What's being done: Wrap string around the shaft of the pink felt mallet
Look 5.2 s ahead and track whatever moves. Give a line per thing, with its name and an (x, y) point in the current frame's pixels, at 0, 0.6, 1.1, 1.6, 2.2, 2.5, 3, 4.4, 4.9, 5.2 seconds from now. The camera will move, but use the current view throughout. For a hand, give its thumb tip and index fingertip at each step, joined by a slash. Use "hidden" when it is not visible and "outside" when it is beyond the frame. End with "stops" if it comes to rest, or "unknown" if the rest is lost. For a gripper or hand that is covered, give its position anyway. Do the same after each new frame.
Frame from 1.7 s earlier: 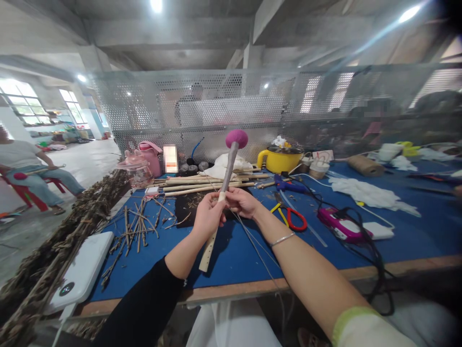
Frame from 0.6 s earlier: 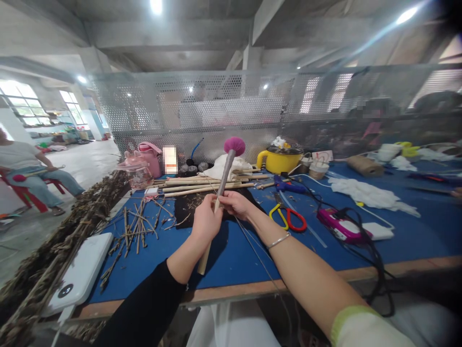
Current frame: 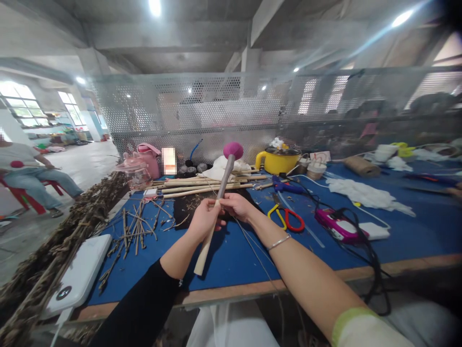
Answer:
thin grey string: (243, 229) (243, 232) (239, 230) (242, 231) (243, 229) (242, 228) (242, 228) (228, 226) stops
left hand: (223, 206)/(219, 204) (223, 207)/(218, 206) (220, 200)/(221, 207) (219, 208)/(216, 203) (223, 205)/(219, 201) (223, 203)/(220, 198) (223, 209)/(218, 201) (214, 196)/(214, 204) stops

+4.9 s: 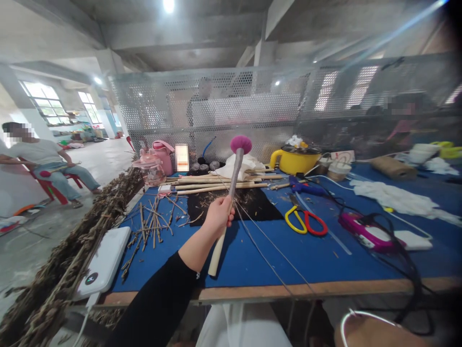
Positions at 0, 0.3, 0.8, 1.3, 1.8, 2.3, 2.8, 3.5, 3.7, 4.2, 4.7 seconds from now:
pink felt mallet with wooden shaft: (231, 196) (231, 195) (228, 193) (230, 196) (232, 195) (232, 195) (234, 195) (235, 193) (234, 194) (240, 192) (236, 193)
thin grey string: (245, 227) (246, 227) (250, 225) (258, 231) (258, 231) (258, 229) stops
left hand: (232, 195)/(232, 203) (232, 194)/(232, 203) (229, 195)/(230, 202) (225, 192)/(233, 200) (230, 193)/(230, 192) (237, 198)/(234, 200) (239, 204)/(233, 198) (240, 200)/(235, 196) (238, 205)/(233, 197) (243, 201)/(243, 203) (238, 206)/(236, 198)

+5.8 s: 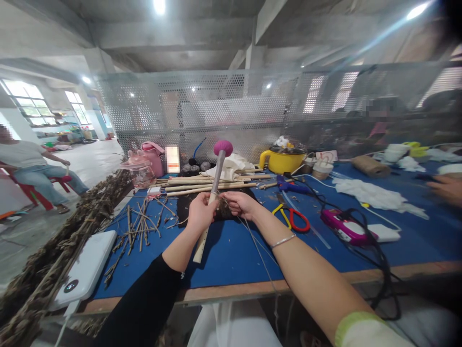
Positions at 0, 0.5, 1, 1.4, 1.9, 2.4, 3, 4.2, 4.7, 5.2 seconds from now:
thin grey string: (248, 226) (235, 232) (235, 231) (233, 230) (234, 232) (237, 236) (236, 235) (248, 227) (239, 219) (238, 220)
left hand: (218, 202)/(215, 198) (218, 203)/(217, 198) (216, 207)/(217, 200) (221, 203)/(218, 198) (220, 209)/(218, 204) (226, 207)/(221, 207) (225, 205)/(222, 212) (216, 195)/(215, 201) (214, 195)/(213, 199) (215, 197)/(215, 204)
right hand: (223, 194)/(220, 197) (214, 195)/(216, 198) (214, 199)/(219, 195) (219, 194)/(224, 197) (216, 199)/(221, 203) (216, 200)/(220, 203) (217, 201)/(222, 206) (277, 176)/(280, 173) (234, 187)/(233, 186) (223, 200)/(223, 195)

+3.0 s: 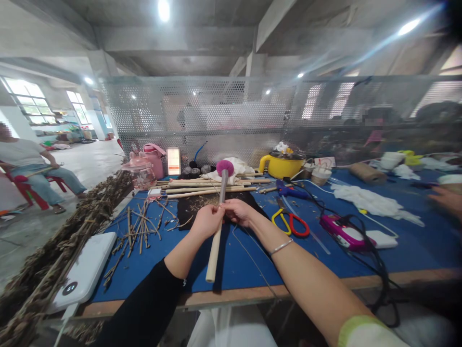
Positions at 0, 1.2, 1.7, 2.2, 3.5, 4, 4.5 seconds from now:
pink felt mallet with wooden shaft: (222, 202) (213, 195) (211, 194) (213, 196) (207, 195) (210, 196) (211, 199)
thin grey string: (237, 239) (248, 231) (240, 223) (239, 224) (240, 233) (227, 250) (225, 248)
left hand: (226, 209)/(223, 215) (218, 198)/(216, 204) (216, 198)/(215, 203) (217, 201)/(216, 207) (210, 198)/(212, 202) (212, 199)/(215, 204) (214, 201)/(217, 207)
right hand: (218, 204)/(223, 209) (278, 181)/(280, 178) (235, 190)/(235, 189) (225, 203)/(225, 199) (254, 302)/(258, 323) (225, 233)/(221, 231) (221, 229)/(220, 232)

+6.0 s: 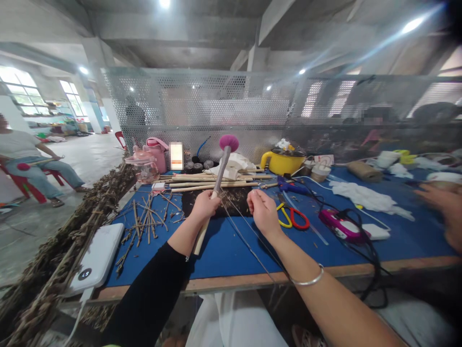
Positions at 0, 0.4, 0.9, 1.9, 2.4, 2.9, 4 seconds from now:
pink felt mallet with wooden shaft: (214, 193) (212, 189) (223, 194) (221, 190) (221, 187) (216, 186) (223, 188)
thin grey string: (241, 216) (246, 219) (252, 227) (249, 225) (245, 219) (239, 222) (248, 222)
left hand: (221, 201)/(220, 200) (218, 195)/(218, 198) (223, 201)/(224, 203) (228, 195)/(222, 195) (229, 192)/(223, 193) (223, 188)/(217, 191) (224, 192)/(226, 195)
right hand: (253, 191)/(249, 202) (263, 212)/(263, 221) (297, 230)/(303, 215) (227, 192)/(230, 198) (230, 192)/(232, 197) (225, 196)/(225, 203) (227, 196)/(223, 198)

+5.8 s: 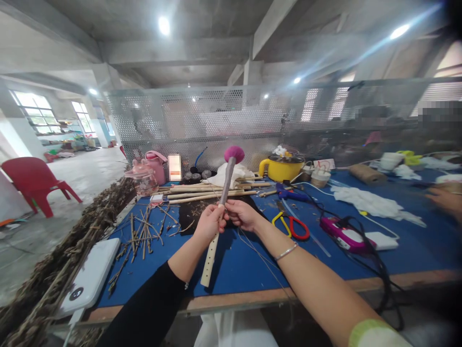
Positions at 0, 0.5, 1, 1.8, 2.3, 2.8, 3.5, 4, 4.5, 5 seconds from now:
pink felt mallet with wooden shaft: (223, 203) (226, 203) (226, 204) (223, 205) (224, 204) (226, 202) (228, 187) (236, 196) (243, 200) (246, 196)
thin grey string: (245, 241) (248, 238) (247, 238) (248, 239) (249, 240) (248, 239) (251, 226) (214, 239) (208, 236) (212, 199)
left hand: (226, 203)/(221, 211) (230, 213)/(222, 213) (227, 209)/(231, 219) (232, 218)/(221, 220) (229, 211)/(227, 218) (227, 208)/(229, 219) unknown
right hand: (224, 204)/(222, 207) (224, 203)/(226, 209) (226, 204)/(226, 208) (221, 205)/(224, 209) (223, 205)/(225, 209) (227, 201)/(225, 205) (226, 188)/(236, 190) (231, 195)/(241, 196) (239, 201)/(243, 205) (242, 197)/(243, 205)

